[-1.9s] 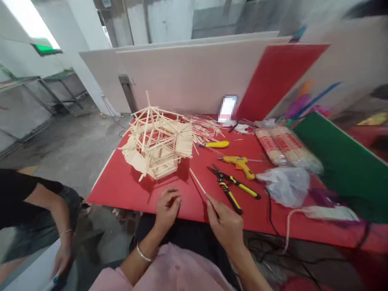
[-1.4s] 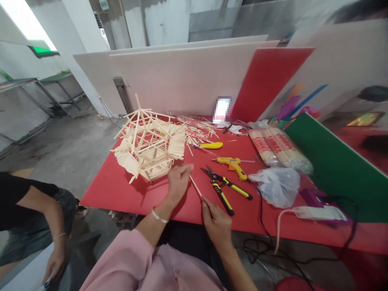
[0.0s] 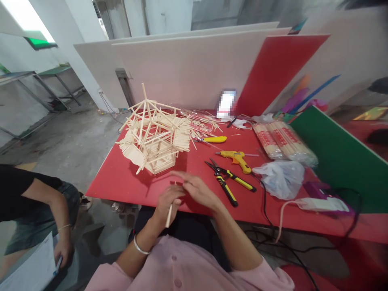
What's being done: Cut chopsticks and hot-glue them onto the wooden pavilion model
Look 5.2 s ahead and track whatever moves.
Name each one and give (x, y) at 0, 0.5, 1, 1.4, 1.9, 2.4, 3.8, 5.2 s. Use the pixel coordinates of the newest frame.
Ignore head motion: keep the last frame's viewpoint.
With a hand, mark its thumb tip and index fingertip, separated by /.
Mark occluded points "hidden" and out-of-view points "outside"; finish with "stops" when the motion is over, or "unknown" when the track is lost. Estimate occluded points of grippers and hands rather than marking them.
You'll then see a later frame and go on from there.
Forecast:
wooden chopstick: (171, 206) (133, 190) (140, 195) (157, 194) (160, 187) (161, 188) (161, 191) (162, 192)
left hand: (178, 200)/(186, 196) (132, 181)/(145, 181) (139, 187)/(155, 184) (157, 187)/(170, 190) (165, 183)/(169, 185) (166, 184)/(170, 186) (165, 184)/(170, 192) (165, 185)/(171, 193)
right hand: (183, 179)/(174, 173) (224, 203)/(229, 218) unknown

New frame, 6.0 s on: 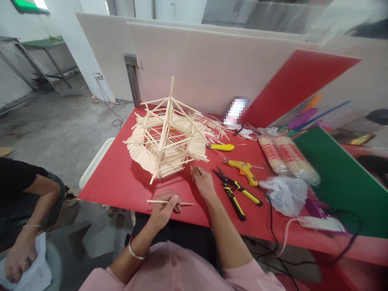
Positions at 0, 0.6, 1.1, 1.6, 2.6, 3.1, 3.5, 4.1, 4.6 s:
yellow hot glue gun: (244, 169) (244, 169) (244, 169) (244, 169) (244, 169) (243, 168) (267, 184) (210, 175) (207, 174)
left hand: (177, 195)/(180, 206) (177, 195)/(180, 204) (176, 196)/(180, 205) (177, 195)/(181, 206) (173, 193)/(179, 201) (174, 194)/(178, 199) (172, 193)/(177, 197) (173, 194)/(180, 200) (173, 195)/(180, 202)
right hand: (193, 166)/(195, 177) (195, 183)/(194, 176) (194, 169)/(190, 176) (186, 166)/(185, 165) (212, 185)/(211, 194) (244, 176)/(245, 173) (256, 195)/(260, 192) (205, 182)/(206, 191) (203, 179)/(205, 187)

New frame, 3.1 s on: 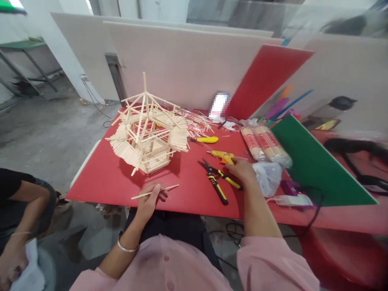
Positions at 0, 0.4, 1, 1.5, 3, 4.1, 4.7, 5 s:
wooden chopstick: (155, 192) (154, 191) (155, 192) (155, 193) (173, 181) (175, 187) stops
yellow hot glue gun: (226, 158) (242, 168) (192, 165) (190, 164) (192, 165) (203, 198) (203, 197) (214, 188)
left hand: (159, 185)/(164, 190) (157, 185)/(164, 189) (158, 185)/(166, 191) (158, 186)/(166, 192) (174, 188)/(181, 187) (171, 185)/(176, 185) (169, 184)/(173, 186) (169, 188)/(172, 188)
right hand: (226, 165)/(228, 162) (234, 179)/(238, 177) (187, 171)/(190, 180) (186, 170)/(190, 177) (191, 169)/(197, 178) (205, 202)/(201, 193) (205, 203)/(200, 192) (213, 197)/(213, 194)

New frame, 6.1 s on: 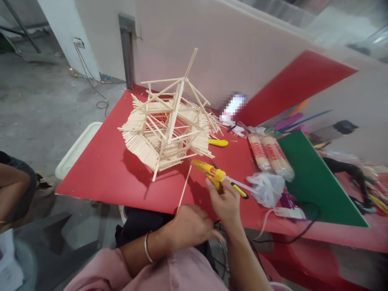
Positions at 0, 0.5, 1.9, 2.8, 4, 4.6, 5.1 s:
yellow hot glue gun: (210, 172) (202, 171) hidden (205, 176) (200, 176) (199, 174) (192, 181)
left hand: (222, 234)/(204, 226) (200, 210)/(197, 213) (166, 186)/(166, 189) unknown
right hand: (208, 181)/(210, 180) (199, 178)/(200, 178) unknown

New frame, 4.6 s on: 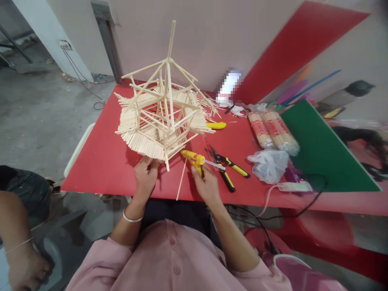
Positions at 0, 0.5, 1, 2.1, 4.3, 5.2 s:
yellow hot glue gun: (195, 159) (188, 166) (173, 178) (161, 179) (182, 167) (175, 172)
left hand: (154, 160)/(158, 163) (151, 159)/(153, 165) (148, 157)/(150, 158) (141, 154)/(142, 152) unknown
right hand: (194, 168)/(191, 165) (189, 174)/(186, 172) (181, 187)/(178, 174) (174, 191)/(167, 179) (193, 174)/(187, 163) (183, 181)/(180, 168)

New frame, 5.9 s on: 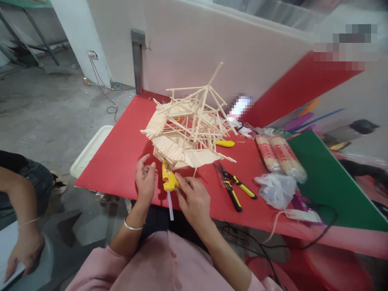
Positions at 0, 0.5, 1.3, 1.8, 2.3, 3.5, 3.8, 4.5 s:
yellow hot glue gun: (168, 178) (177, 187) (211, 178) (230, 179) (236, 186) (239, 154) (243, 157) (246, 161)
right hand: (178, 186)/(175, 173) (189, 197)/(185, 183) (213, 191)/(210, 184) (235, 195)/(241, 180) (241, 200)/(245, 184) (252, 158)/(242, 169) (257, 160)/(246, 171) (258, 166)/(249, 177)

